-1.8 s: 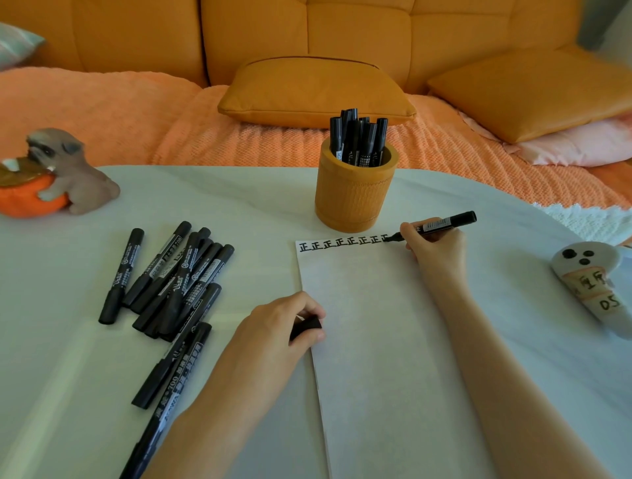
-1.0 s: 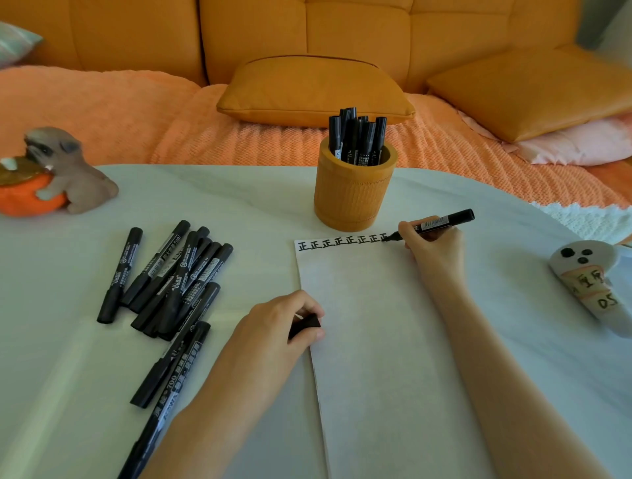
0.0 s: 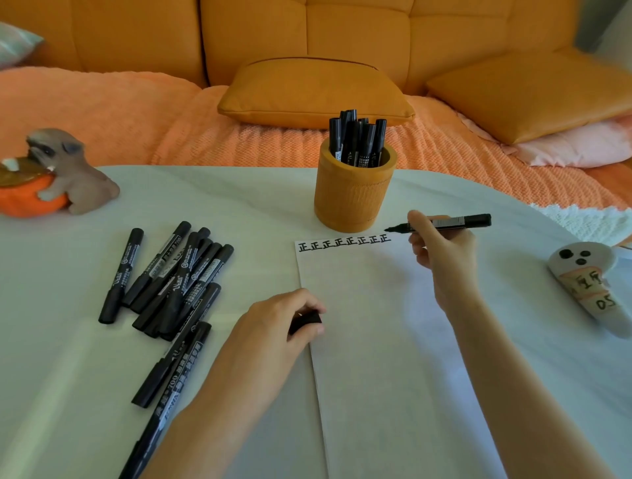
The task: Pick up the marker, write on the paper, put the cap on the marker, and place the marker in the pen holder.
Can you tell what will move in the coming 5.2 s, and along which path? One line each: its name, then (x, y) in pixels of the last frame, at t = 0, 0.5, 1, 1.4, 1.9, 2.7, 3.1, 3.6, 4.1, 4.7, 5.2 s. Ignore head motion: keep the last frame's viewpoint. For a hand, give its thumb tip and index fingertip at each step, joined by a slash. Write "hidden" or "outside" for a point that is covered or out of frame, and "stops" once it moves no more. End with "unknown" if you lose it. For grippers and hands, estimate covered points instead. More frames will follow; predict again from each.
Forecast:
black marker: (439, 224) (387, 256) (351, 270) (341, 276) (315, 272) (394, 140) (372, 116) (372, 147) (386, 153) stops
black marker: (178, 344) (178, 344) (178, 344) (178, 344) (178, 344) (178, 344) (178, 344) (178, 344) (192, 336) (206, 328) (240, 319)
black marker cap: (305, 320) (306, 297) (302, 299) (294, 301) (274, 286) (422, 100) (384, 86) (389, 112) (393, 139) stops
black marker cap: (150, 386) (150, 386) (150, 386) (150, 386) (150, 386) (150, 386) (150, 386) (150, 386) hidden hidden (183, 354)
left hand: (326, 322)/(329, 311) (330, 303)/(316, 286) (331, 304)/(317, 295) (324, 304)/(313, 296) (304, 274)/(304, 282) (300, 283)/(308, 297) (292, 286)/(299, 295) (265, 288)/(273, 286) (226, 312)/(215, 291) (235, 320)/(230, 284) (270, 308)/(269, 284)
right hand: (412, 213)/(411, 225) (364, 241)/(371, 260) (334, 253)/(344, 283) (321, 261)/(342, 293) (316, 273)/(321, 258) (389, 132)/(410, 116) (369, 120)/(388, 70) (355, 147)/(361, 101) (357, 254)/(345, 240) (339, 275)/(324, 267) (331, 282)/(315, 272)

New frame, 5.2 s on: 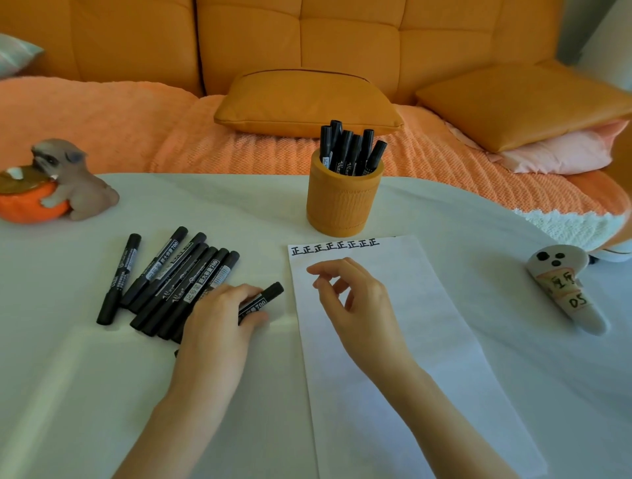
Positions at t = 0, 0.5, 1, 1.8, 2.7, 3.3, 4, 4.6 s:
black marker: (235, 316) (273, 298) (298, 281) (304, 283) (317, 289) (326, 283) (428, 224) (423, 231)
black marker cap: (182, 351) (221, 328) (267, 301) (270, 310) (284, 320) (281, 321) (306, 331) (306, 332)
left hand: (264, 308)/(263, 286) (304, 296)/(303, 279) (298, 291)/(286, 304) (307, 291)/(280, 310) (325, 297)/(307, 320) (327, 298)/(313, 298) (333, 338)/(325, 322) (332, 337)/(326, 326)
right hand: (321, 283)/(306, 273) (293, 279)/(292, 274) (324, 255)/(318, 265) (329, 253)/(322, 266) (307, 262)/(324, 295) (326, 255)/(331, 277) (409, 213)/(406, 224) (403, 221)/(404, 238)

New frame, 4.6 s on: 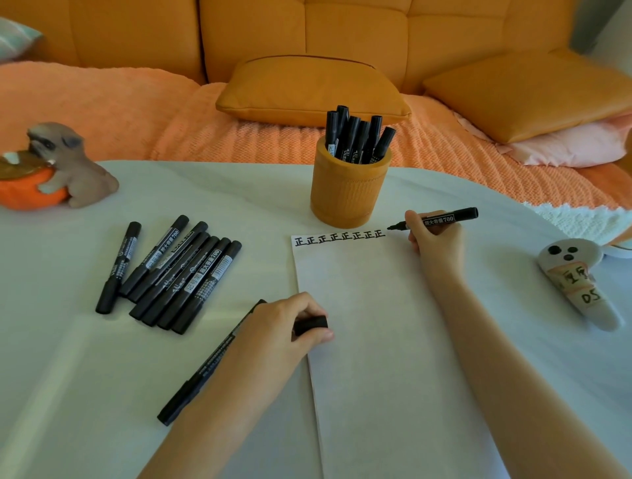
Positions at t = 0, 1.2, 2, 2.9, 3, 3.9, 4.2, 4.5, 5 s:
black marker: (433, 220) (432, 221) (435, 222) (432, 222) (433, 222) (436, 223) (439, 223) (443, 222) (433, 233)
black marker cap: (310, 324) (310, 324) (310, 324) (311, 324) (311, 324) (311, 322) (312, 322) (311, 323) (308, 298)
left hand: (336, 330)/(330, 318) (334, 328)/(331, 317) (334, 328)/(333, 316) (334, 326)/(333, 315) (335, 326)/(332, 315) (336, 325)/(332, 315) (335, 327)/(332, 317) (335, 326)/(332, 316) (333, 303)/(330, 289)
right hand: (410, 212)/(411, 229) (409, 217)/(411, 230) (411, 217)/(415, 232) (408, 217)/(412, 231) (410, 219)/(414, 232) (412, 220)/(418, 232) (417, 219)/(423, 232) (420, 220)/(427, 230) (414, 202)/(410, 231)

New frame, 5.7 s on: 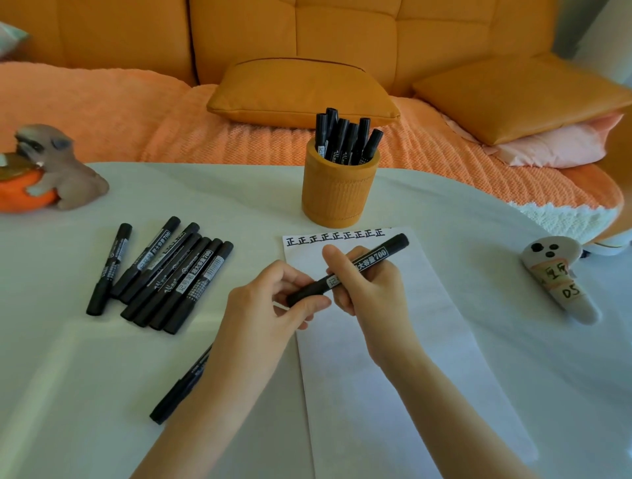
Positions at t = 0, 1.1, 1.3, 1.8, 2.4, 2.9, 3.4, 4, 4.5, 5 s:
black marker: (349, 270) (322, 265) (308, 268) (337, 226) (378, 118) (347, 149) (341, 150) stops
black marker: (199, 364) (199, 364) (203, 360) (211, 349) (221, 336) (231, 328) (259, 296) (303, 266) (313, 263) (376, 223)
black marker cap: (304, 294) (282, 285) (271, 288) (335, 200) (407, 89) (372, 115) (345, 135) stops
black marker cap: (167, 404) (167, 404) hidden hidden hidden hidden hidden (270, 292) (273, 294) (281, 290)
left hand: (330, 299)/(314, 289) (311, 280)/(305, 282) (298, 273)/(289, 288) (282, 270)/(275, 291) (252, 314)/(252, 292) (263, 305)/(264, 293) (288, 285)/(292, 269) (297, 280)/(293, 292) (309, 280)/(293, 292) (289, 284)/(303, 275)
right hand: (329, 249)/(338, 276) (329, 232)/(325, 296) (325, 246)/(330, 251) (328, 230)/(334, 222) (382, 114)/(419, 83) (347, 141)/(348, 107) (320, 207)/(312, 233) (327, 233)/(315, 252) (336, 233)/(324, 249) (365, 215)/(354, 221)

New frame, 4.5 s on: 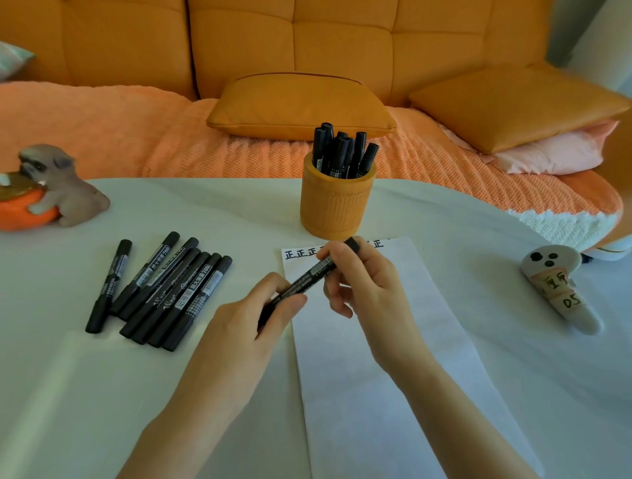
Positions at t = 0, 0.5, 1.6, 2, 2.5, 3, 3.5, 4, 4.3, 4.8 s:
black marker: (309, 279) (372, 238) (430, 234) stops
black marker cap: (270, 312) (279, 306) (291, 334) stops
left hand: (306, 297)/(291, 308) (287, 300)/(300, 291) (313, 338)/(312, 327) stops
right hand: (333, 248)/(320, 264) (361, 228)/(351, 235) (410, 225)/(409, 244) (404, 226)/(404, 247) (409, 226)/(407, 248) (410, 229)/(407, 250) (411, 232)/(410, 246) (414, 229)/(411, 246) (410, 229)/(409, 249) (408, 233)/(411, 248)

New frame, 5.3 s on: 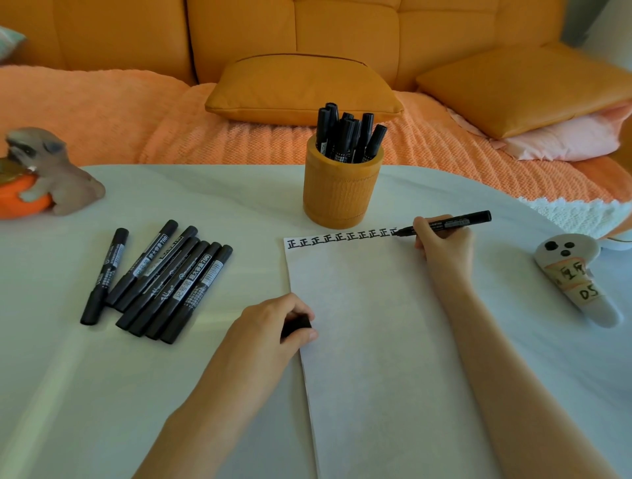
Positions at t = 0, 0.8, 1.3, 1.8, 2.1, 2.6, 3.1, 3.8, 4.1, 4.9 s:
black marker: (442, 224) (448, 224) (450, 219) (396, 241) (371, 255) (345, 272) (333, 261) (322, 257) (373, 187) (369, 121)
black marker cap: (296, 325) (295, 325) (296, 323) (293, 297) (295, 295) (297, 301) (288, 289) (290, 256) (386, 155) (377, 101)
left hand: (315, 327)/(316, 318) (317, 327)/(317, 320) (317, 326)/(317, 317) (321, 302)/(303, 288) (323, 300)/(304, 289) (325, 307)/(310, 300) (316, 287)/(308, 280) (295, 252)/(290, 279) (244, 291)/(244, 276) (225, 306)/(221, 276)
right hand: (418, 220)/(420, 235) (425, 220)/(422, 235) (426, 211)/(425, 221) (370, 219)/(387, 248) (345, 243)/(351, 260) (333, 263)/(345, 282) (318, 228)/(326, 287) (306, 262)/(307, 251) (368, 182)/(374, 172) (362, 126)/(385, 81)

